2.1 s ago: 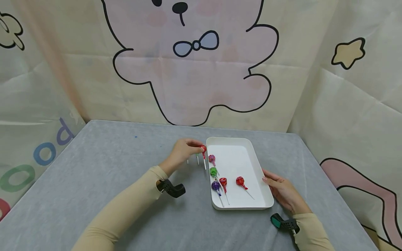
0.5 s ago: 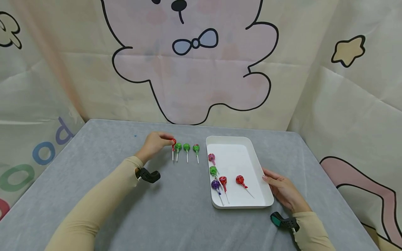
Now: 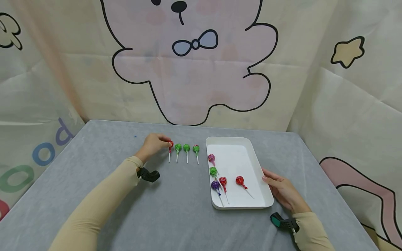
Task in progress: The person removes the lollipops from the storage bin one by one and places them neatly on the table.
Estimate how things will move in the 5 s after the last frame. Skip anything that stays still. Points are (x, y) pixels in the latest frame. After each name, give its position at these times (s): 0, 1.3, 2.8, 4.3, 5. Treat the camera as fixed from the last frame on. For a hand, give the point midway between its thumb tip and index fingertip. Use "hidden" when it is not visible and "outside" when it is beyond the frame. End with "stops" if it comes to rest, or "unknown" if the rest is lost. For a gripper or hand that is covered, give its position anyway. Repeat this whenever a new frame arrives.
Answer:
left hand: (173, 143) (171, 139) (236, 169) (246, 181) (245, 182)

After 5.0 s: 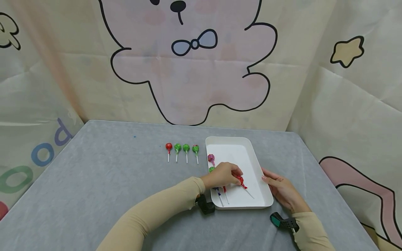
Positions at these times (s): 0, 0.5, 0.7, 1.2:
red lollipop: (241, 181) (242, 179) (242, 177) (237, 168)
left hand: (245, 182) (246, 179) (246, 177) (240, 168)

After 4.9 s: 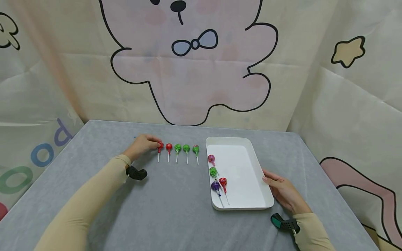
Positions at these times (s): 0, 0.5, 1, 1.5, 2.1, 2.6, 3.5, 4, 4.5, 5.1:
red lollipop: (224, 183) (224, 183) (224, 183) (224, 183) (224, 183) (224, 183) (223, 183) (225, 182) (226, 171) (211, 163)
left hand: (163, 144) (163, 144) (164, 138) (192, 147) (221, 167) (230, 173) (227, 181) (229, 183) (230, 172) (213, 161)

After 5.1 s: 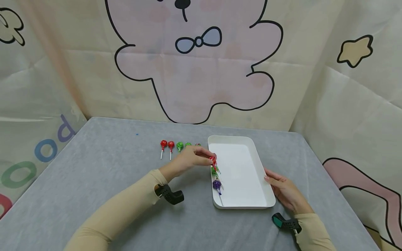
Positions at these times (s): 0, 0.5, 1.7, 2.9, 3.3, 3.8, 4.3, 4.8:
red lollipop: (214, 162) (194, 158) (165, 143) (154, 140) stops
left hand: (216, 161) (197, 157) (168, 141) (158, 138) (157, 139) (159, 141) (157, 134) (187, 139)

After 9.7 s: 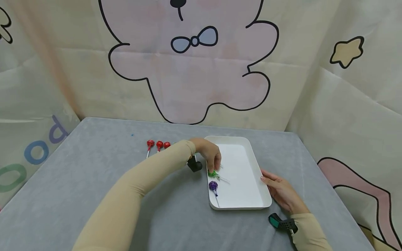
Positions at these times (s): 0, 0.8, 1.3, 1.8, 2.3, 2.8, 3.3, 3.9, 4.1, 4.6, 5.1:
green lollipop: (214, 174) (220, 167) (212, 165) (206, 162) (197, 156) (182, 148) (162, 136) (146, 137) (143, 138) (141, 143) (142, 143)
left hand: (217, 173) (223, 169) (214, 165) (207, 161) (198, 153) (182, 146) (161, 133) (147, 133) (145, 133) (144, 138) (145, 138)

